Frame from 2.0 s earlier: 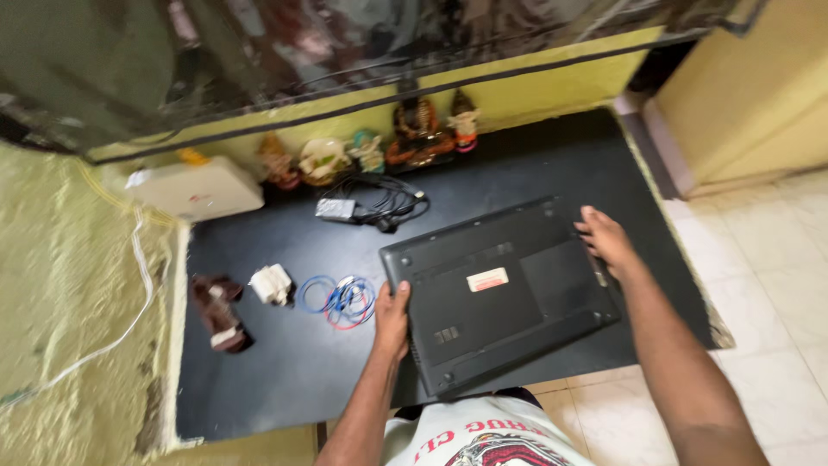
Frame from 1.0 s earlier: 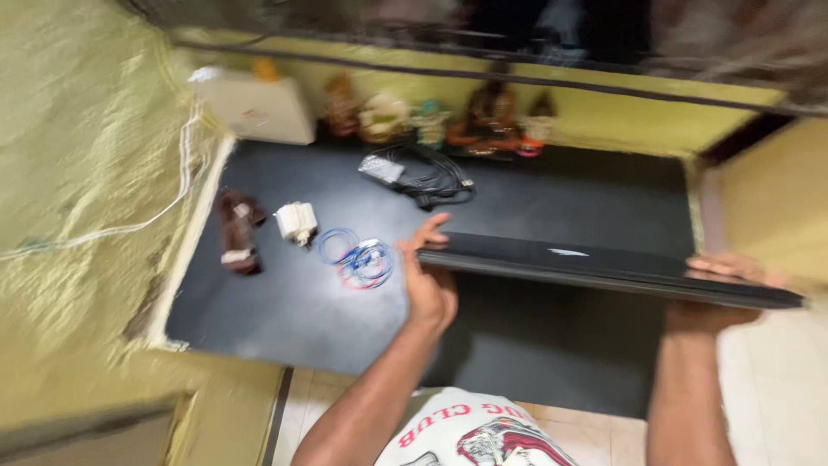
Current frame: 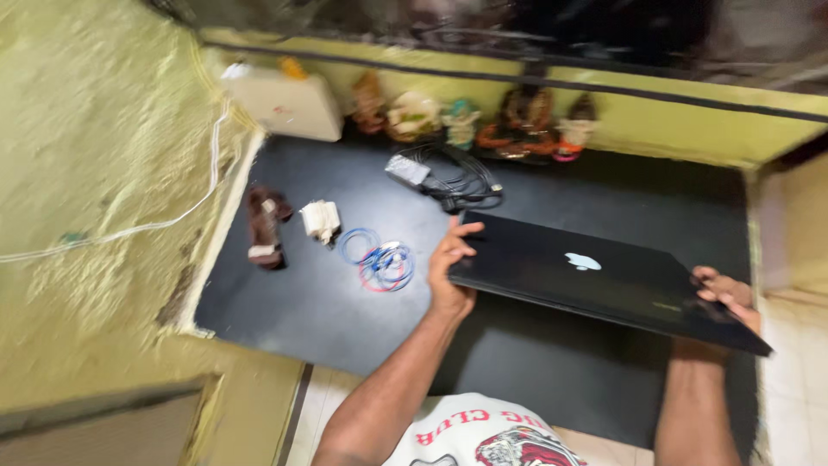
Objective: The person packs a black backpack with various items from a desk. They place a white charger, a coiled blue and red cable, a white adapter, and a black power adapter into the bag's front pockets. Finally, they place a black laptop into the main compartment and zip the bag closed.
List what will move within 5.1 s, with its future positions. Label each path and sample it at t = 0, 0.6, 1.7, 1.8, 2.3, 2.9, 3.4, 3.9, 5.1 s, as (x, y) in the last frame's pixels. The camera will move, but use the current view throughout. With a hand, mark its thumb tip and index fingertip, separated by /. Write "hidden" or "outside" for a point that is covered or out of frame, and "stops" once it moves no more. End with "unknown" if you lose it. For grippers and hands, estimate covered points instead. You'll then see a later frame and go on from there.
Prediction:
black laptop: (593, 274) (593, 270) (567, 286) (564, 286) (622, 284) (624, 284) (630, 286) (620, 267) (620, 267)
brown cloth: (267, 225) (267, 225) (267, 225) (267, 225) (267, 225) (267, 225) (267, 196) (272, 215) (512, 325)
left hand: (455, 250)/(468, 254) (454, 250)/(471, 239) (467, 268)/(462, 264) (467, 268)/(467, 269) (520, 258)/(508, 251) (519, 266)/(508, 263) (290, 188)/(256, 189) (286, 205)/(283, 197) (492, 326)/(507, 305)
right hand: (733, 301)/(722, 298) (704, 295)/(696, 273) (684, 306)/(687, 285) (689, 303)/(685, 285) (764, 305)/(747, 289) (732, 292)/(720, 283) (704, 294)/(714, 289) (660, 305)/(680, 276) (527, 313)/(508, 306)

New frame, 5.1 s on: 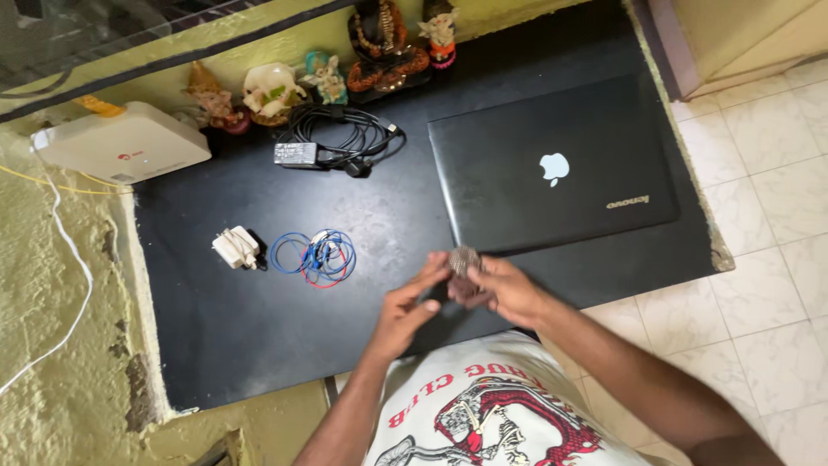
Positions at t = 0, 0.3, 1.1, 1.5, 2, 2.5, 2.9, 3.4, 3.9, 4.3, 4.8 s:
brown cloth: (466, 277) (473, 207) (468, 255) (482, 230) (601, 186) (382, 324) (281, 288) (184, 320) stops
left hand: (442, 303)/(447, 273) (411, 289)/(416, 273) (416, 291)/(421, 282) (425, 293)/(430, 284) (436, 289)/(439, 277) (360, 308)/(358, 295) (328, 420)/(311, 405) (329, 455)/(330, 435) (349, 417)/(355, 404) (343, 434)/(348, 409) (338, 434)/(343, 410)
right hand: (471, 267)/(452, 265) (492, 212)/(466, 198) (483, 230)/(456, 227) (518, 224)/(489, 208) (596, 212)/(580, 185) (407, 320)/(382, 321) (284, 287)/(279, 253) (347, 274)/(339, 279) (385, 371)/(384, 373) (396, 336)/(393, 340) (377, 268)/(373, 271)

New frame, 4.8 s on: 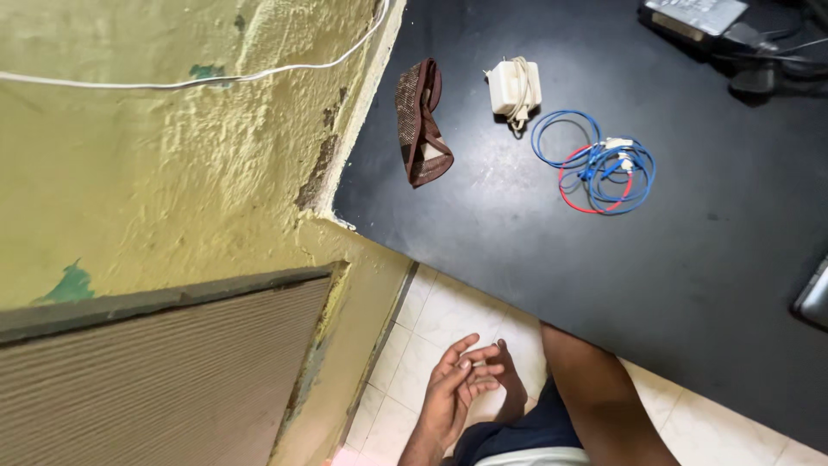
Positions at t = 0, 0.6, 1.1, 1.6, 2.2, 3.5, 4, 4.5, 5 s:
black backpack: hidden hidden hidden (577, 347) (511, 451) (538, 452) outside outside (549, 463)
white charger with cable: hidden hidden hidden (525, 288) (525, 288) (525, 288) (525, 288) (490, 397) outside
left hand: (466, 357)/(477, 336) (454, 380)/(462, 365) (431, 416)/(437, 402) (454, 383)/(448, 365) outside/(407, 450) outside outside outside outside
right hand: (567, 217)/(555, 215) (592, 210)/(578, 209) (610, 218)/(595, 218) (628, 384)/(607, 369) outside (610, 457)/outside (604, 340)/(607, 330) (567, 333)/(561, 325) (567, 416)/(563, 413)

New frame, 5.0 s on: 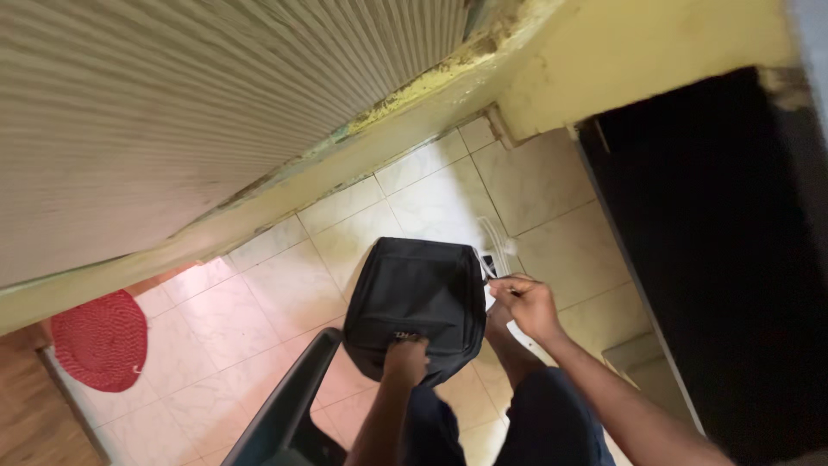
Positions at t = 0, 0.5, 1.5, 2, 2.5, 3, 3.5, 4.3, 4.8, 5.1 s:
black backpack: (417, 308) (353, 281) stops
white charger with cable: (495, 285) (367, 311) (204, 421) (302, 456) (248, 330) outside (235, 435) (229, 440) (302, 390) (263, 461)
left hand: (427, 359)/(426, 348) (391, 296)/(387, 239) (292, 330)/(305, 322) (320, 403)/(374, 367) (348, 264)/(371, 198) (333, 418)/(383, 388) (334, 322)/(368, 287) (337, 325)/(362, 289) (325, 342)/(364, 306) (341, 340)/(368, 318)
right hand: (496, 289)/(493, 286) (454, 345)/(457, 332) outside/(523, 465) (411, 334)/(396, 307) (336, 407)/(340, 384) (417, 330)/(413, 315) (362, 419)/(365, 397) (344, 427)/(353, 404) (361, 336)/(349, 321) (358, 416)/(366, 396)

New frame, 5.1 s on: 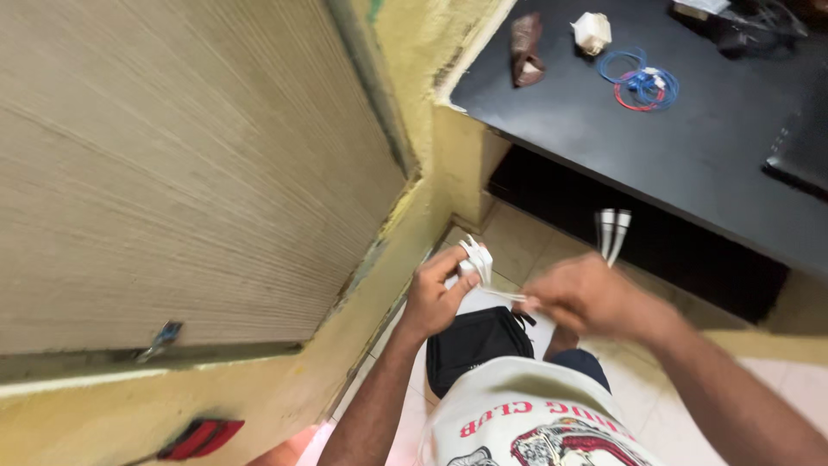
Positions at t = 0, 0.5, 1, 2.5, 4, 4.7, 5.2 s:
black backpack: (476, 343) (476, 343) (476, 343) (476, 343) (486, 359) (461, 345) (502, 167)
white charger with cable: (476, 261) (440, 251) (501, 317) (514, 331) hidden hidden hidden
left hand: (478, 278)/(479, 252) (446, 267)/(440, 237) (492, 323)/(508, 306) (499, 319)/(507, 321) (467, 401)/(471, 419) (446, 334)/(443, 324) (504, 289)/(499, 268)
right hand: (527, 307)/(522, 302) (487, 337)/(479, 337) (497, 279)/(497, 281) (516, 331)/(506, 319) (576, 247)/(574, 246) (581, 349)/(568, 299) (790, 215)/(758, 149)

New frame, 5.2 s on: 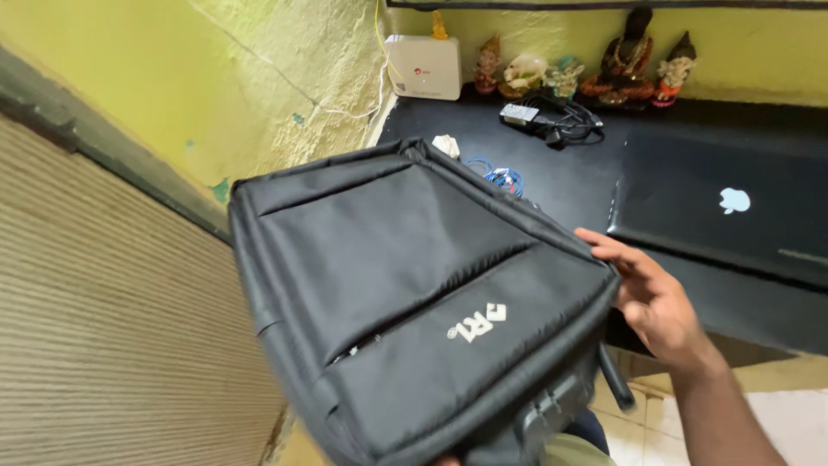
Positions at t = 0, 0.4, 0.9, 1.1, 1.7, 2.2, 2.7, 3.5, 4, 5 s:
black backpack: (417, 300) (447, 248) (441, 225) (452, 220) (452, 218) (451, 219) (448, 213) (446, 205) (447, 209) (441, 226)
left hand: (452, 399)/(445, 377) (502, 346)/(489, 336) (479, 300)/(478, 298) (483, 233)/(468, 223) (480, 225)/(471, 230) (477, 208)/(468, 214) (470, 212)/(464, 217) (480, 213)/(472, 220) (486, 222)/(470, 226) (480, 237)/(472, 238)
right hand: (624, 312)/(593, 258) (543, 224)/(542, 203) (518, 184)/(517, 169) (520, 178)/(518, 164) (529, 170)/(526, 159) (472, 262)/(466, 249) (420, 232)/(418, 226) (474, 273)/(474, 270) (472, 278)/(473, 268) (491, 158)/(506, 154)

